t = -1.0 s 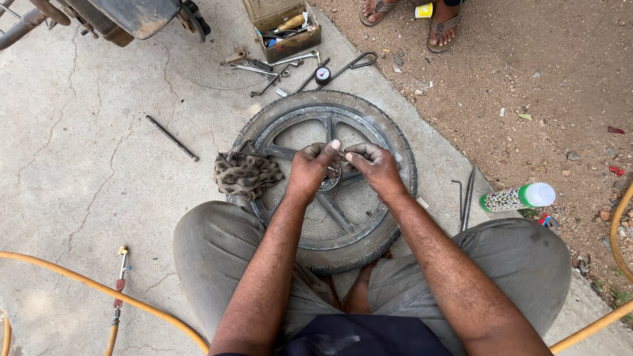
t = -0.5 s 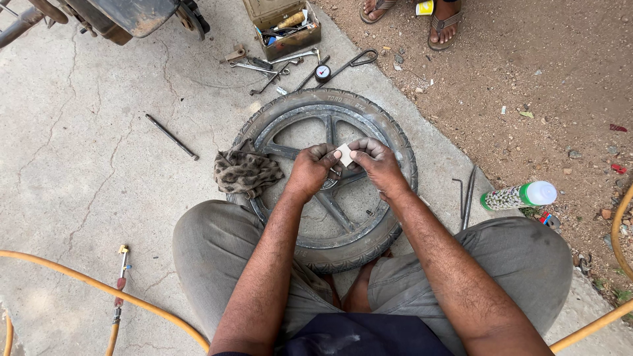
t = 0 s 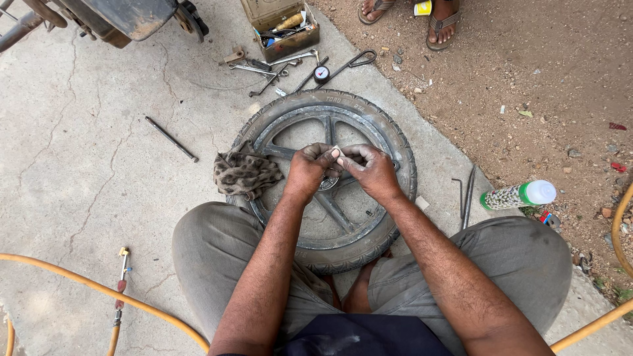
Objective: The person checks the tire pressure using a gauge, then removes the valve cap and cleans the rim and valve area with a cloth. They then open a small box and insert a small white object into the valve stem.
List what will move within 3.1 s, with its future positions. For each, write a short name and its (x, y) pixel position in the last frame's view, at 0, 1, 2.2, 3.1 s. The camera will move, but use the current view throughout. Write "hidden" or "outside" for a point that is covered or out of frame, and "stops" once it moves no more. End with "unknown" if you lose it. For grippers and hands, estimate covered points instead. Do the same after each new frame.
small white square patch: (338, 151) (338, 152) (342, 165) (340, 165)

